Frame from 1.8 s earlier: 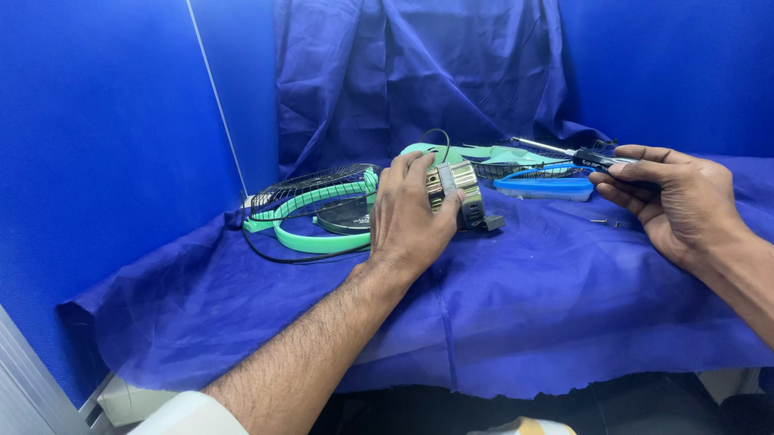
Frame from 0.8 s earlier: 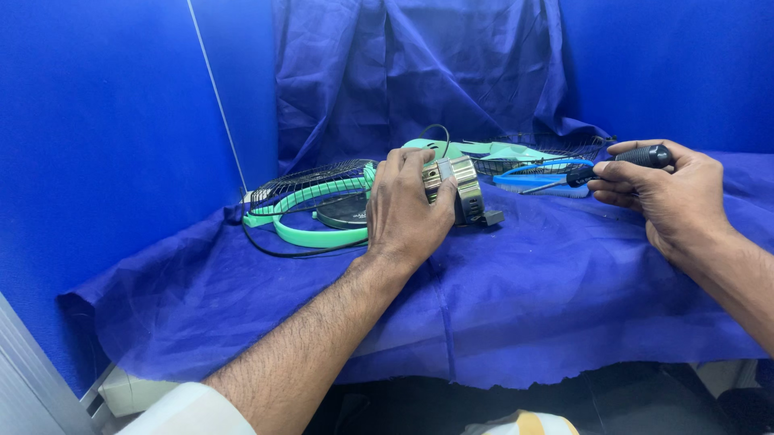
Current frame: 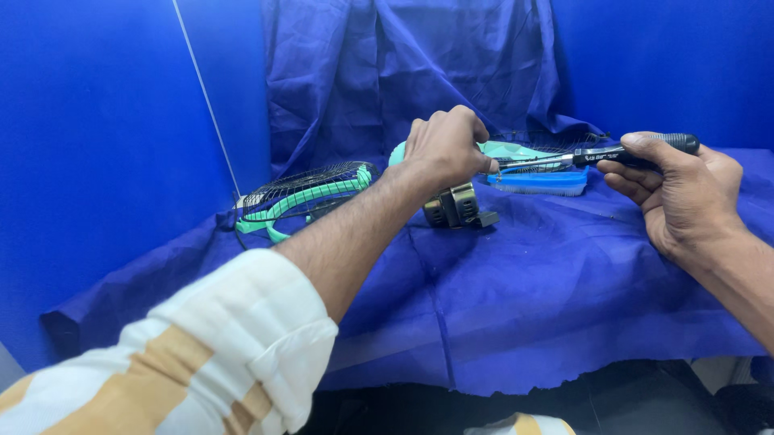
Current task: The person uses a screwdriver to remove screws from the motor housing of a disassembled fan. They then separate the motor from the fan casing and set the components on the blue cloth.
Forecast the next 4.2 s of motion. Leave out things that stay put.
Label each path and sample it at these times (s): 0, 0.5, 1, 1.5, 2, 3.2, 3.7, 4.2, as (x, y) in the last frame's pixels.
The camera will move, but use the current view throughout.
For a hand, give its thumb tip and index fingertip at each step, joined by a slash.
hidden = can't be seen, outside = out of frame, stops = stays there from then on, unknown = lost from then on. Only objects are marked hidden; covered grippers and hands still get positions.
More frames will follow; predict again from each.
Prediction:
black-handled screwdriver: (593, 157) (600, 154) (599, 156) (583, 156) (551, 160) (549, 173) stops
long metal screw: hidden hidden hidden (499, 149) (480, 106) (460, 161) stops
left hand: (495, 171)/(482, 140) (507, 163)/(495, 160) (492, 155)/(487, 131) (428, 147)/(422, 125) (436, 158)/(427, 136) (435, 162)/(426, 131) (439, 162)/(430, 136) (442, 165)/(435, 140)
right hand: (631, 137)/(634, 140) (637, 136)/(639, 139) (634, 138)/(637, 139) (620, 150)/(619, 145) (561, 173)/(550, 153) (550, 194)/(539, 163) stops

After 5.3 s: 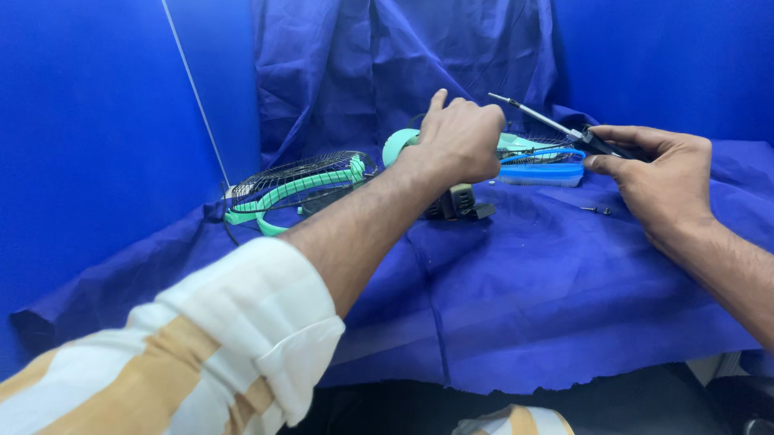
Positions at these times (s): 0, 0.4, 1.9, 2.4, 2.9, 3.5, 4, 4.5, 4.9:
black-handled screwdriver: (585, 138) (596, 137) (575, 159) (568, 172) (566, 173) (562, 175) (557, 173) stops
metal fan motor: (452, 202) (452, 202) (452, 202) (452, 202) (439, 180) (442, 179) (448, 178) stops
long metal screw: (497, 97) (512, 87) (490, 140) (476, 171) (474, 178) (463, 182) (459, 176) stops
left hand: (478, 159)/(487, 142) (495, 177)/(512, 165) (400, 168)/(396, 153) (408, 190)/(405, 172) (420, 196)/(414, 180) (431, 192)/(422, 182) (428, 185)/(423, 178) (424, 182)/(422, 175) (425, 193)/(428, 179)
right hand: (588, 162)/(592, 128) (596, 161)/(603, 129) (581, 179)/(578, 147) (577, 187)/(565, 159) (581, 185)/(566, 159) (578, 186)/(562, 160) (568, 185)/(555, 159) (561, 188)/(552, 160) (560, 191)/(550, 163)

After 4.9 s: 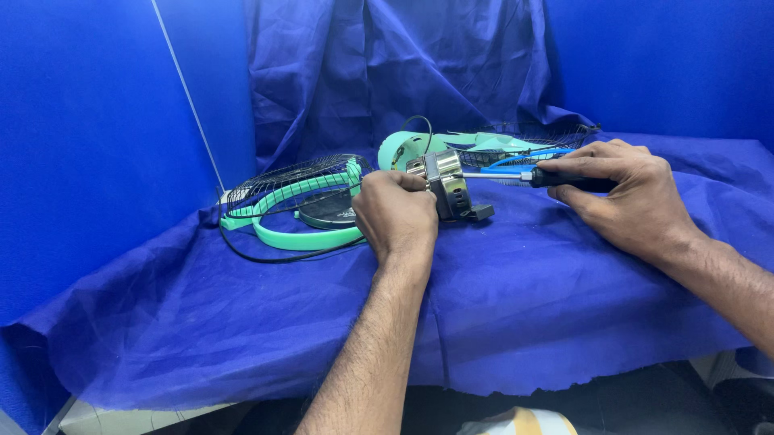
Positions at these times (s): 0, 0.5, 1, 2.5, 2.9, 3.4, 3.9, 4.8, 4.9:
black-handled screwdriver: (548, 176) (546, 175) (541, 156) (542, 166) stops
left hand: (419, 198)/(422, 184) (420, 197)/(412, 178) (429, 201)/(414, 179) (413, 187)/(419, 177) (412, 185)/(410, 172) (423, 183)/(418, 172) stops
right hand: (555, 194)/(544, 166) (555, 191)/(544, 161) (559, 162)/(540, 146) (553, 182)/(537, 158) (553, 183)/(536, 158) (551, 182)/(536, 159) (557, 180)/(550, 158) (566, 172)/(559, 157) (568, 177)/(562, 155)

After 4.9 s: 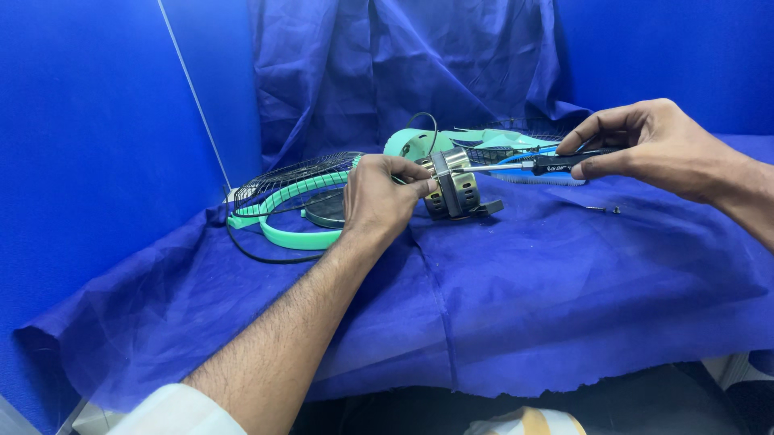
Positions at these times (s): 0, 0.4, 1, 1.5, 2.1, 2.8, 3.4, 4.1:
black-handled screwdriver: (544, 164) (542, 155) (538, 147) (542, 158) (544, 164) stops
right hand: (576, 173)/(569, 152) (583, 145)/(574, 129) (583, 116)/(575, 118) (587, 143)/(578, 145) (591, 142)/(584, 147) (590, 158)/(582, 149) (597, 154)/(586, 148) (592, 141)/(582, 150)

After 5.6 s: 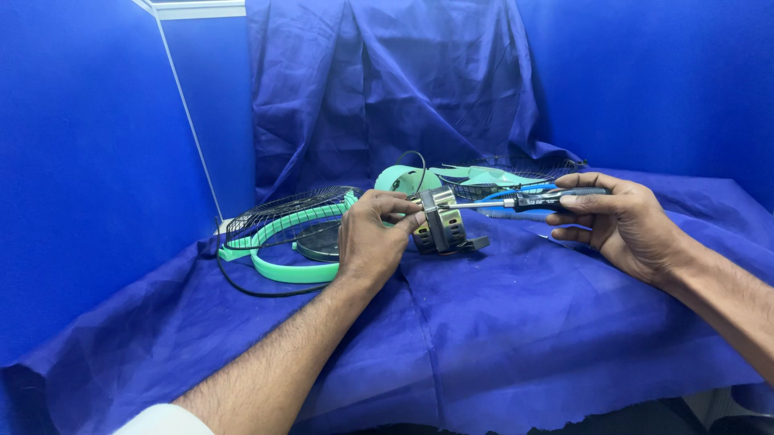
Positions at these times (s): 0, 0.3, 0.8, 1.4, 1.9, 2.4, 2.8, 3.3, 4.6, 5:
black-handled screwdriver: (528, 201) (528, 199) (529, 200) (529, 200) (528, 199) (526, 198) (527, 197) (527, 194) (520, 168) (520, 168)
right hand: (570, 197)/(559, 182) (572, 178)/(561, 182) (571, 188)/(566, 181) (572, 184)/(561, 182) (568, 195)/(560, 176) (574, 185)/(563, 179) (572, 177)/(560, 186) (576, 183)/(564, 174) (561, 148)/(587, 131) (565, 156)/(593, 128)

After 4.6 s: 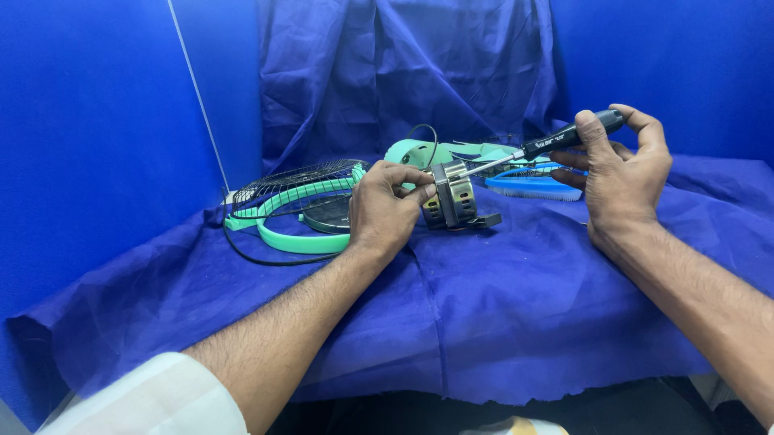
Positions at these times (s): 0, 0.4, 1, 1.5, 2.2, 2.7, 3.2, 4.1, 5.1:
black-handled screwdriver: (538, 146) (538, 146) (538, 151) (538, 157) (538, 159) stops
right hand: (584, 126)/(614, 110) (587, 134)/(620, 106) (601, 132)/(607, 124) (604, 132)/(611, 126) (608, 132)/(620, 132) (602, 127)/(619, 131) (601, 136)/(620, 139) (616, 140)/(620, 140) (622, 131)/(623, 143)

